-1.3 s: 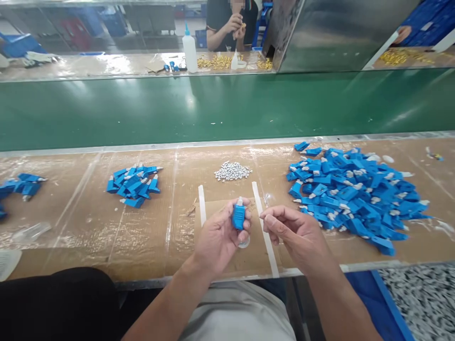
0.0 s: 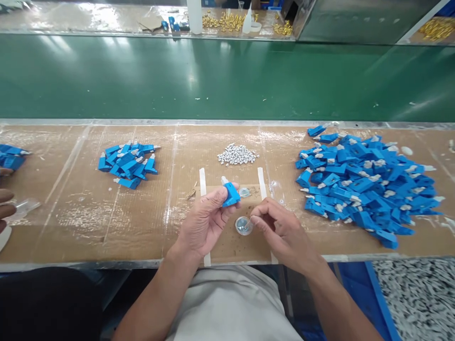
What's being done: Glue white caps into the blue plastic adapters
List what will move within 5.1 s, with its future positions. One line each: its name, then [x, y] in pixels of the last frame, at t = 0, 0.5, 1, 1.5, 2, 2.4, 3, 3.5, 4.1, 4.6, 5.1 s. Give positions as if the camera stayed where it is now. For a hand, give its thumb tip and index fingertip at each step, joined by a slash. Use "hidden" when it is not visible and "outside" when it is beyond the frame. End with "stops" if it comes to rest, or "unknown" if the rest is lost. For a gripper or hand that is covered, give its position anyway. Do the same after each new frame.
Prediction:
blue plastic adapter: [230, 194] [249, 210] [266, 209] [268, 210] [263, 211] [242, 198] [227, 180] [231, 175] [242, 185] stops
wooden toothpick: [250, 222] [280, 201] [277, 200] [275, 203] [273, 203] [258, 213] hidden hidden hidden hidden hidden
small white cap: hidden hidden hidden hidden hidden hidden hidden hidden [264, 184] [256, 191] [254, 190]
left hand: [228, 191]/[235, 187] [250, 204]/[259, 206] [261, 205]/[270, 208] [263, 207]/[270, 210] [260, 207]/[268, 206] [238, 196]/[245, 194] [221, 181]/[224, 176] [227, 177]/[230, 172] [241, 188]/[248, 189] [245, 187]/[256, 188] [243, 189]/[254, 187]
right hand: [254, 218]/[254, 225] [292, 195]/[289, 197] [291, 197]/[292, 196] [286, 202]/[287, 202] [285, 205]/[285, 205] [268, 210]/[265, 212] [267, 163]/[262, 161] [262, 157]/[258, 160] [265, 185]/[260, 183] [259, 190]/[254, 190] [256, 188]/[253, 192]

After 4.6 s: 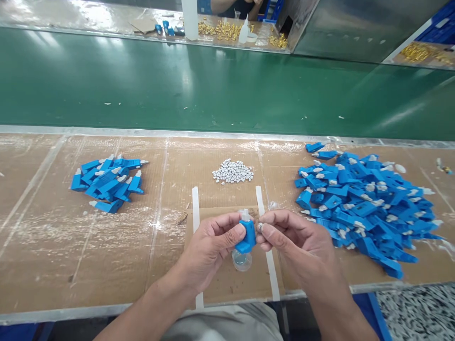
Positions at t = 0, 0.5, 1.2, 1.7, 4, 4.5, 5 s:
blue plastic adapter: [246, 236] [245, 234] [242, 233] [242, 236] [72, 174] stops
blue plastic adapter: [314, 147] [314, 147] [314, 147] [314, 147] [310, 142] [257, 211] [200, 228]
small white cap: [260, 227] [258, 226] [252, 226] [246, 228] hidden hidden hidden
left hand: [249, 225]/[260, 222] [246, 225]/[257, 219] [239, 224]/[251, 219] [240, 227]/[250, 218] [161, 188]/[162, 164] [257, 189]/[274, 205] [203, 227]/[209, 220]
right hand: [264, 227]/[258, 224] [261, 225]/[258, 228] [255, 226]/[252, 227] [248, 228]/[245, 232] [321, 143]/[310, 135] [267, 217]/[258, 207] [256, 236]/[254, 227]

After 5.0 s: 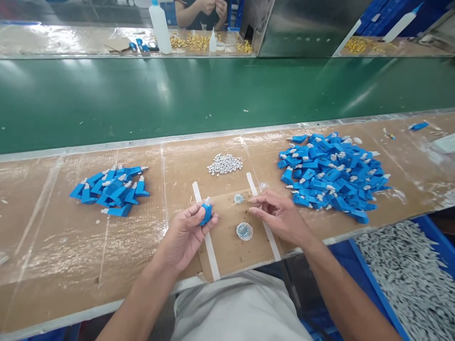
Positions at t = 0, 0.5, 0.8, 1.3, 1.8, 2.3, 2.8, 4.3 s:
blue plastic adapter: [206, 213] [208, 222] [214, 222] [237, 223] [238, 224] [238, 228] [222, 222] [231, 219]
wooden toothpick: hidden hidden [246, 234] [260, 214] [248, 213] [245, 217] [247, 226] hidden
left hand: [209, 209]/[212, 203] [208, 218]/[213, 212] [216, 216]/[221, 214] [235, 214]/[244, 219] [238, 216]/[246, 222] [238, 218]/[248, 220] [222, 217]/[229, 219] [233, 213]/[242, 208]
right hand: [253, 211]/[250, 205] [246, 226]/[248, 230] [251, 233]/[250, 237] [269, 209]/[268, 213] [257, 212]/[256, 214] [252, 217]/[250, 219] [258, 223]/[254, 219] [241, 211]/[241, 217]

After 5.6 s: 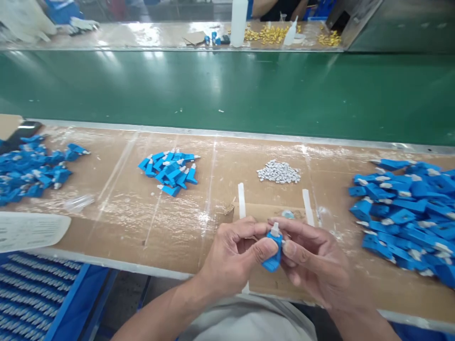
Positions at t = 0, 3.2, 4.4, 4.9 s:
blue plastic adapter: [273, 250] [278, 251] [218, 207] [184, 192]
left hand: [278, 240]/[292, 246] [265, 254]/[278, 256] [216, 201]/[226, 197] unknown

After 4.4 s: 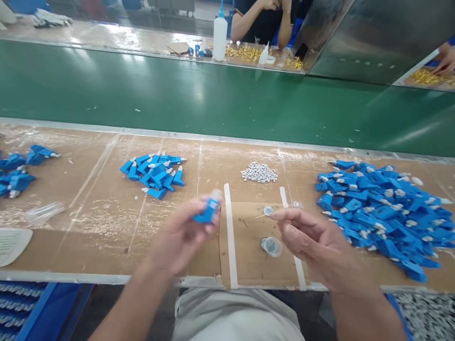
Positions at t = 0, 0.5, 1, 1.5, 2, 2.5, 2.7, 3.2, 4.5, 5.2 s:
blue plastic adapter: [207, 209] [172, 195] [127, 177] stops
blue plastic adapter: [344, 165] [344, 165] [340, 140] [268, 212] [254, 220] [256, 223] [259, 225] [267, 231] [278, 244] [259, 232]
wooden toothpick: hidden hidden hidden hidden hidden hidden [284, 242] [295, 237] [295, 237] [280, 237]
right hand: [286, 225]/[272, 216] [358, 154]/[353, 155] [337, 148]/[330, 145] [301, 237]/[303, 211] [279, 236]/[275, 234] [285, 243]/[283, 247] [293, 236]/[291, 244] [307, 234]/[304, 236] [304, 240]/[303, 239] [290, 242]/[284, 235]

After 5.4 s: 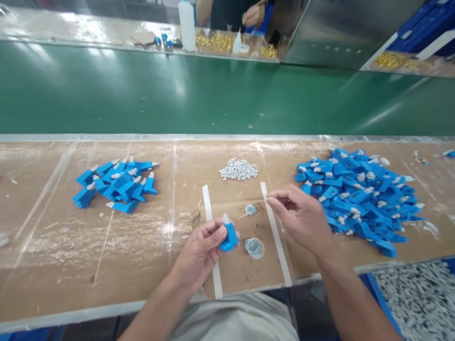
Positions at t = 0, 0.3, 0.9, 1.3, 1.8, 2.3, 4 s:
blue plastic adapter: [228, 237] [224, 233] [223, 234] [237, 230] [248, 232] [244, 231] [72, 188]
small white cap: hidden hidden hidden [259, 198] [261, 219] [251, 221] hidden
left hand: [228, 227]/[233, 230] [223, 223]/[228, 226] [223, 224]/[228, 229] [236, 220]/[244, 224] [248, 222]/[257, 218] [246, 222]/[252, 221] [86, 177]/[86, 177]
right hand: [269, 199]/[267, 201] [233, 180]/[229, 182] [230, 180]/[227, 186] [260, 197]/[257, 199] [264, 219]/[259, 222] [254, 221]/[250, 226] [258, 243]/[249, 226]

